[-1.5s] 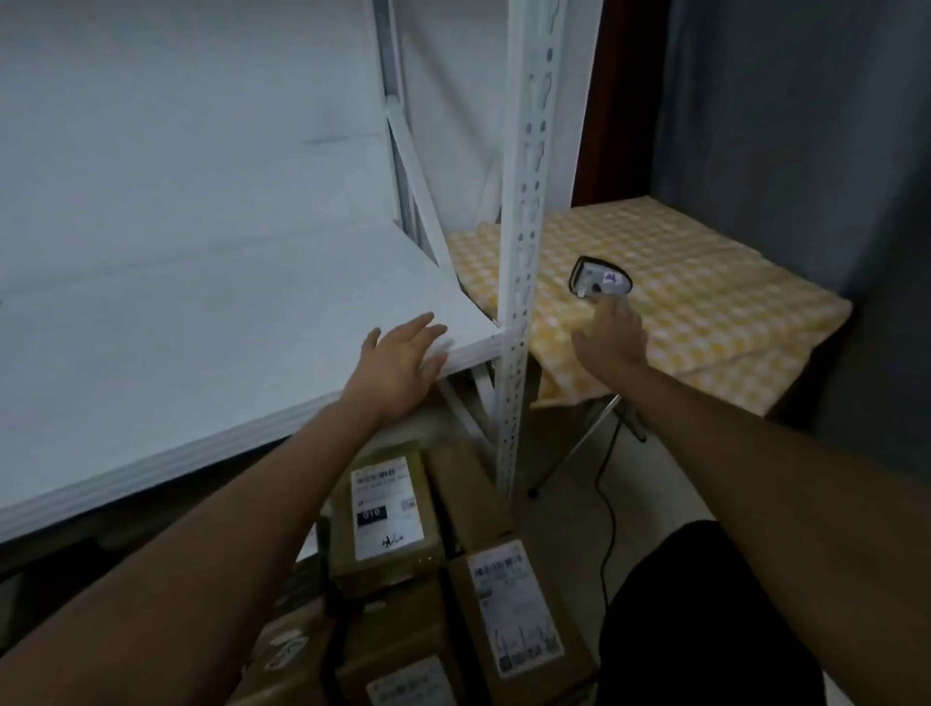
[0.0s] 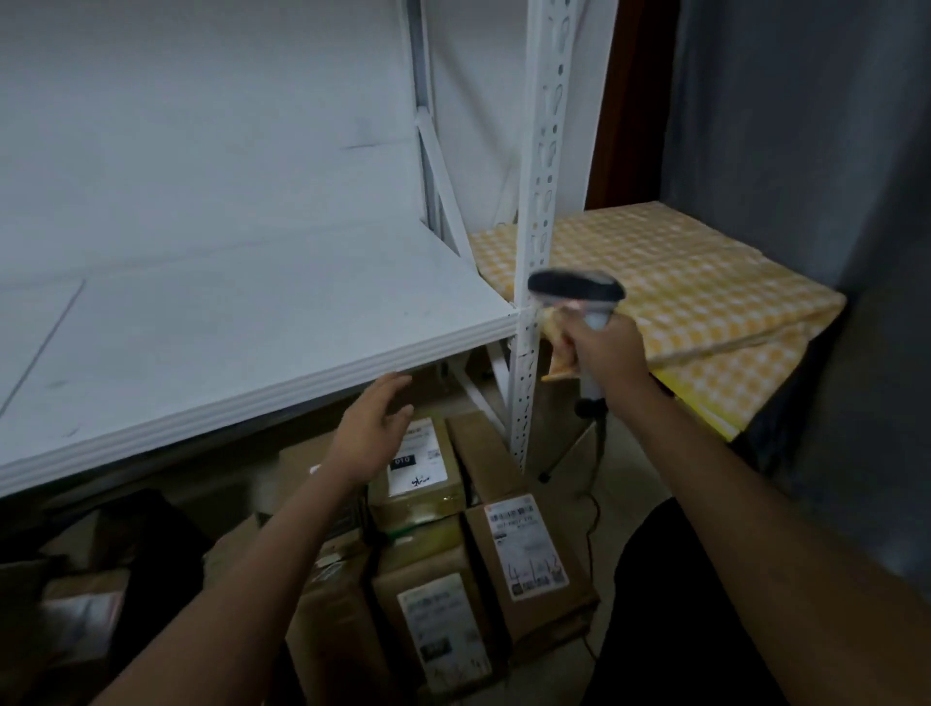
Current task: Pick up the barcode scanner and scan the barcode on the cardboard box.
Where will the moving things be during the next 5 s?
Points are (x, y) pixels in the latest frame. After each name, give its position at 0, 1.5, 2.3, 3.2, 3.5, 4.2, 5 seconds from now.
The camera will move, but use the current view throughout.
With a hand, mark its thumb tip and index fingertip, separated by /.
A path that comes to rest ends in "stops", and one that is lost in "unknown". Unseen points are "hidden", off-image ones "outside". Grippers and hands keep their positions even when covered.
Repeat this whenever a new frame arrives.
handheld barcode scanner: (585, 303) (475, 394) (520, 252) (491, 267) (489, 263) (486, 249) (466, 255)
small yellow-taped box labeled 010: (416, 472) (418, 440) (371, 311) (407, 305) (406, 306) (364, 286) (403, 224)
left hand: (410, 409)/(408, 378) (398, 454)/(374, 428) (369, 361)/(351, 367) (404, 336)/(383, 348) (402, 335)/(385, 350) (366, 290)/(320, 278) (386, 244)/(378, 223)
right hand: (561, 313)/(564, 334) (462, 405)/(474, 421) (496, 270)/(504, 294) (465, 282)/(469, 299) (464, 279)/(467, 295) (471, 259)/(478, 278) (453, 261)/(466, 279)

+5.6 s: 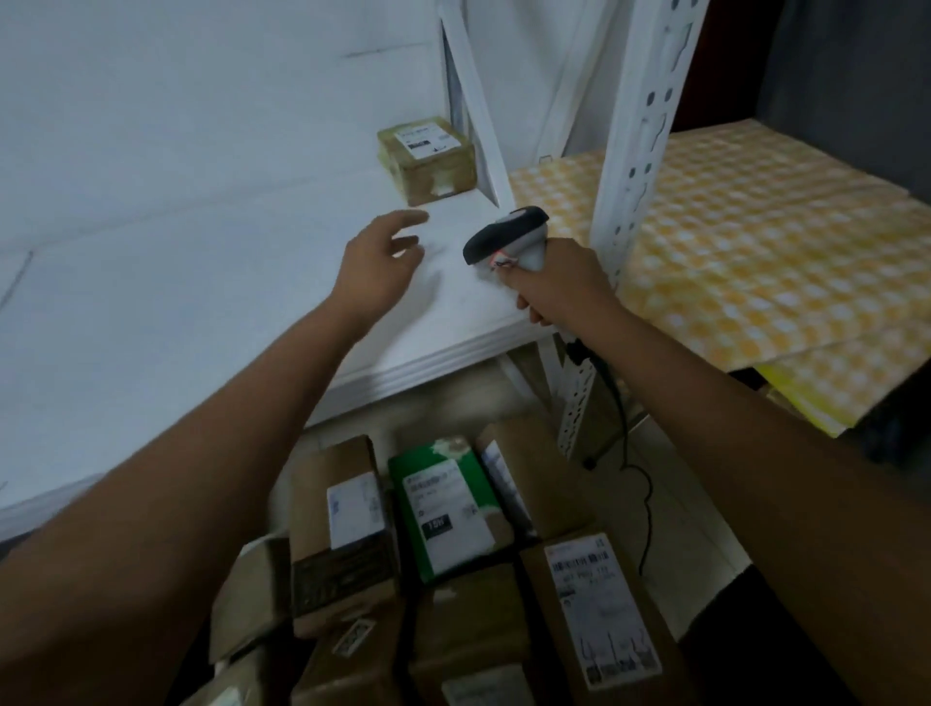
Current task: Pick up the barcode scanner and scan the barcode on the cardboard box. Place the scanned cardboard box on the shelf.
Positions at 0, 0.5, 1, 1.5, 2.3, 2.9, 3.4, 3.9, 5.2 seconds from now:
handheld barcode scanner: (514, 245) (460, 418) (455, 447) (515, 384) (534, 290) (491, 308) (553, 262) (535, 266) (514, 264)
flat brown box with blue-white sticker: (343, 533) (343, 533) (342, 521) (388, 499) (376, 344) (374, 345) (424, 328) (426, 331) (358, 295)
left hand: (416, 248)/(423, 219) (325, 534)/(296, 553) (316, 550)/(314, 575) (308, 536)/(328, 527) (372, 406)/(352, 347) (333, 384)/(345, 383) (380, 379)/(387, 368) (381, 378)/(387, 365) (377, 362)/(335, 307)
right hand: (499, 263)/(514, 282) (441, 447)/(465, 448) (429, 475)/(460, 478) (491, 403)/(507, 425) (509, 312)/(520, 324) (475, 336)/(490, 356) (524, 290)/(531, 328) (504, 295)/(515, 328) (492, 285)/(503, 315)

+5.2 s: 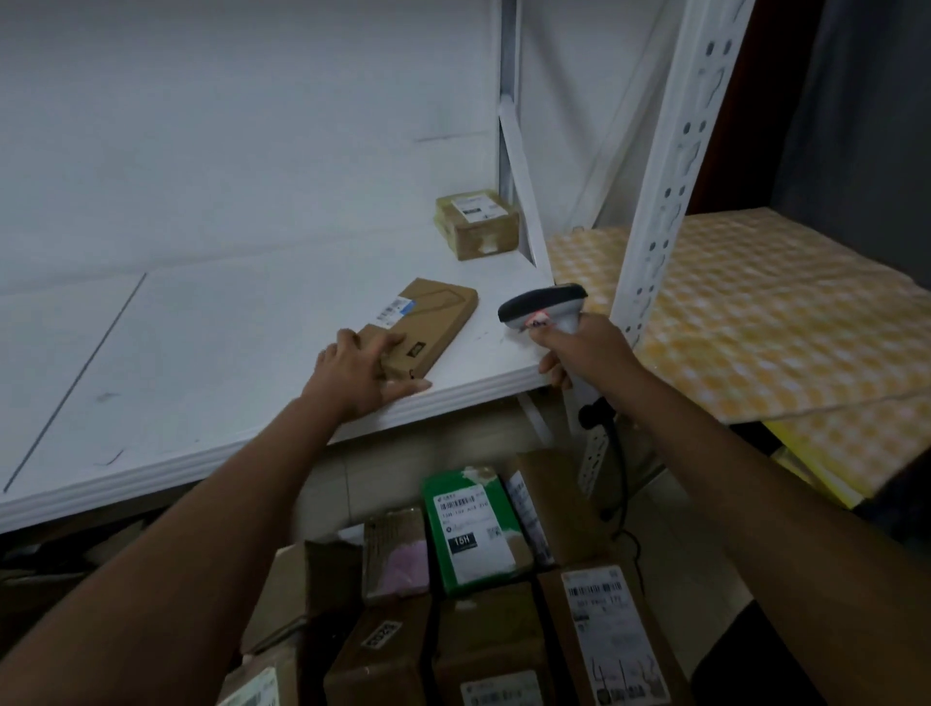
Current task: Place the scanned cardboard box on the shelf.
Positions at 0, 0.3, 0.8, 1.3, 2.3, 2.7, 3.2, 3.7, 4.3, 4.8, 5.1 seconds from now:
handheld barcode scanner: (551, 311) (532, 305) (521, 295) (529, 326) (527, 506) (528, 507) (565, 384) (611, 310) (568, 275) (528, 274) (499, 281)
flat brown box with blue-white sticker: (419, 328) (408, 288) (422, 242) (414, 240) stops
brown box with 6205 sticker: (378, 655) (378, 655) (378, 655) (378, 655) outside outside (390, 543) (417, 349) (426, 338) (424, 348) (426, 351)
left hand: (430, 382)/(396, 337) (415, 323)/(398, 302) (409, 265)/(403, 259) (442, 305)/(446, 281) (445, 625)/(426, 584) (421, 630)/(403, 568) (383, 513)/(384, 415) (436, 426)/(492, 349) (421, 350)/(363, 322) (355, 319)/(381, 295) (429, 296)/(404, 318)
right hand: (533, 327)/(539, 352) (516, 318)/(524, 337) (508, 304)/(522, 333) (514, 342)/(527, 366) (510, 525)/(537, 555) (514, 530)/(539, 564) (545, 409)/(555, 432) (587, 331)/(589, 344) (548, 295)/(553, 313) (509, 295)/(513, 306) (477, 299)/(487, 315)

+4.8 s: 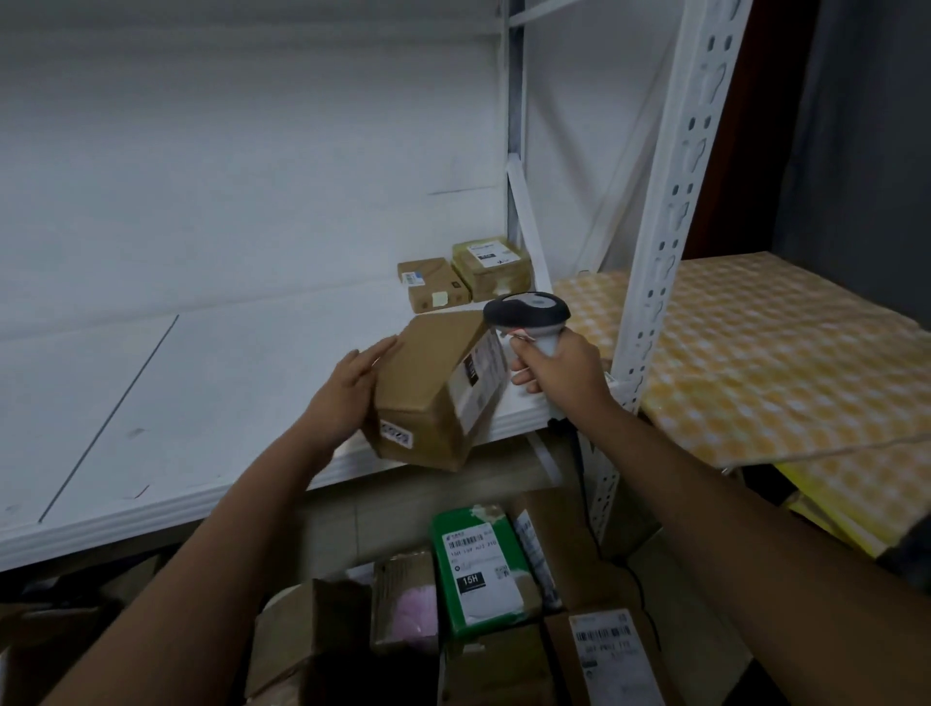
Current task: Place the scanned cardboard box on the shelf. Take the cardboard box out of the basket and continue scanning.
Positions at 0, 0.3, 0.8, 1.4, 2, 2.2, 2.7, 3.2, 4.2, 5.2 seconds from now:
handheld barcode scanner: (532, 319) (505, 325) (554, 321) (594, 291) (592, 295) (598, 294) (627, 294) (628, 291) (513, 326) (522, 357)
brown box with 6205 sticker: (435, 387) (436, 389) (427, 390) (469, 331) (490, 329) (493, 330) (490, 327) (498, 325) (366, 313) (377, 279)
left hand: (370, 360)/(395, 338) (440, 340)/(416, 359) (460, 395)/(395, 349) (465, 361)/(415, 333) (494, 363)/(441, 325) (495, 361)/(443, 326) (507, 369)/(441, 329) (517, 368)/(449, 324) (358, 325)/(350, 301) (423, 335)/(424, 310)
right hand: (515, 338)/(519, 348) (484, 342)/(495, 356) (535, 337)/(535, 346) (566, 301)/(560, 317) (563, 305)/(562, 324) (567, 305)/(567, 325) (593, 306)/(593, 327) (595, 307)/(594, 323) (496, 338)/(500, 355) (509, 368)/(520, 386)

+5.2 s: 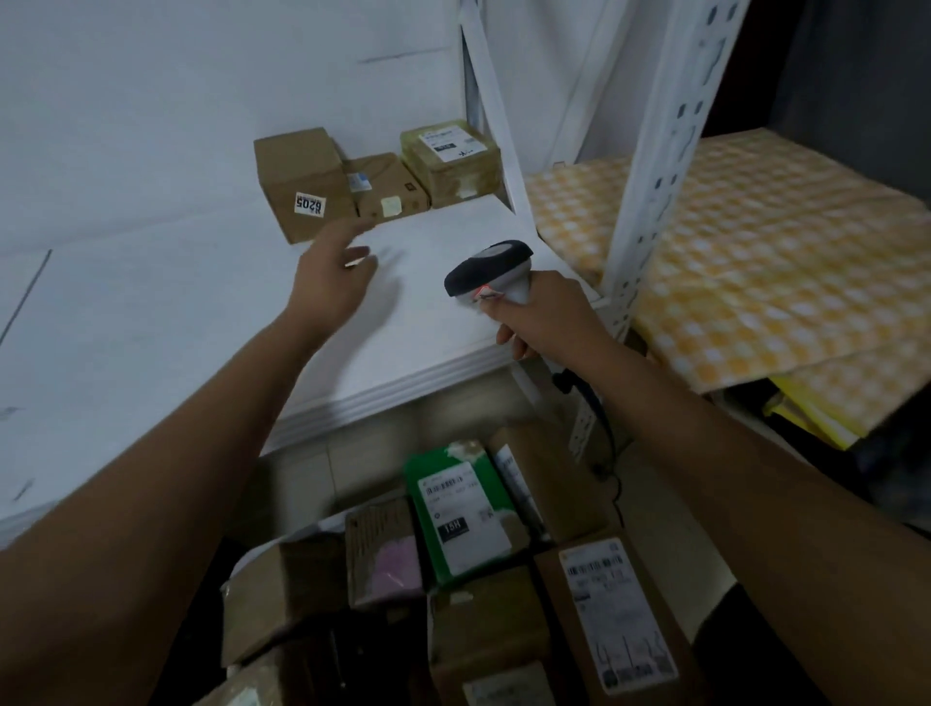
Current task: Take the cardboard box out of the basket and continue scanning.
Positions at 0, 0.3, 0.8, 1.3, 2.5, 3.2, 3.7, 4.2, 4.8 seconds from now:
handheld barcode scanner: (498, 280) (544, 377) (553, 516) (539, 567) (644, 203) (510, 232) (571, 209) (633, 202) (645, 204)
brown box marked 4-3-41: (490, 640) (490, 640) (490, 640) outside (434, 320) (425, 328) (430, 284) (479, 253) (464, 235)
left hand: (369, 259)/(367, 224) (422, 415)/(436, 386) (475, 663)/(456, 624) outside/(481, 646) (371, 243)/(378, 276) (387, 342)/(402, 367) (426, 329)/(431, 349) (469, 301)/(421, 306) (482, 290)/(411, 283)
right hand: (483, 295)/(497, 316) (528, 393)/(547, 416) (536, 539)/(560, 560) (521, 596)/(546, 620) (610, 236)/(606, 262) (491, 261)/(501, 277) (538, 236)/(534, 251) (589, 225)/(583, 251) (600, 227)/(592, 249)

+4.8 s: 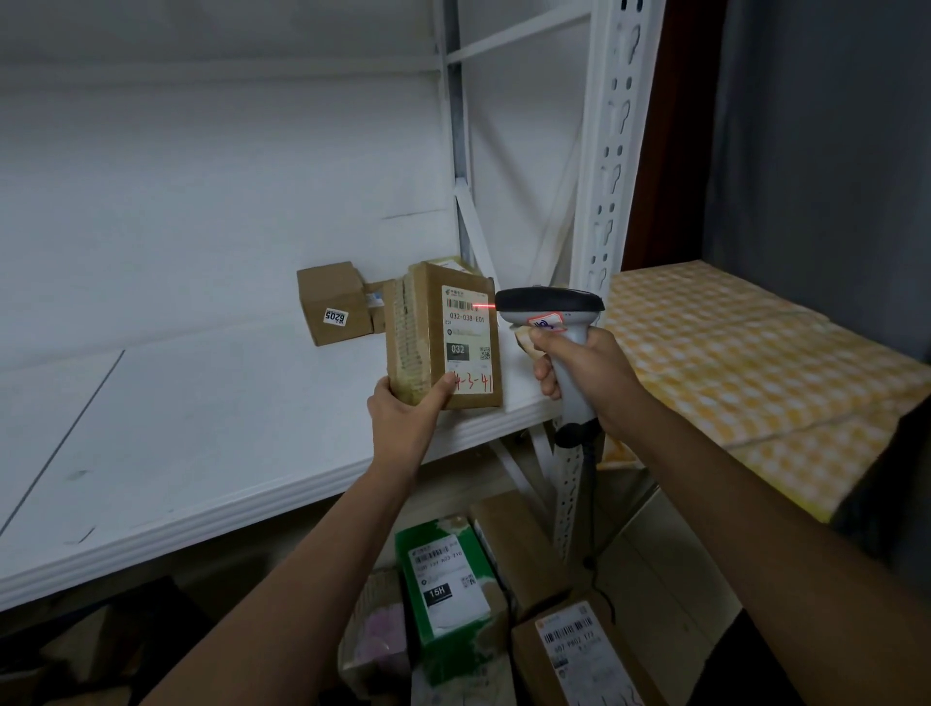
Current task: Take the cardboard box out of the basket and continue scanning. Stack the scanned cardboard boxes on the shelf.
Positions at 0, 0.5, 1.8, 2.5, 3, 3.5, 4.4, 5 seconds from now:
handheld barcode scanner: (560, 317) (556, 314) (514, 309) (507, 312) (507, 336) (546, 462) (585, 565) (540, 474)
brown box marked 4-3-41: (445, 336) (444, 335) (433, 251) (441, 247) (443, 261) stops
brown box marked 4-1-23: (582, 655) (582, 655) (582, 655) (582, 655) (582, 655) (582, 655) (581, 687) (507, 608)
left hand: (457, 373)/(409, 371) (454, 370)/(409, 371) (426, 268)/(419, 256) (424, 260)/(404, 238) (440, 299)/(441, 282) (473, 535)/(488, 522) (563, 700)/outside (468, 650)/(488, 654)
right hand: (533, 332)/(530, 346) (529, 332)/(526, 345) (501, 318)/(504, 331) (493, 322)/(498, 332) (497, 349)/(503, 361) (532, 477)/(554, 506) (572, 578)/(589, 600) (523, 498)/(538, 506)

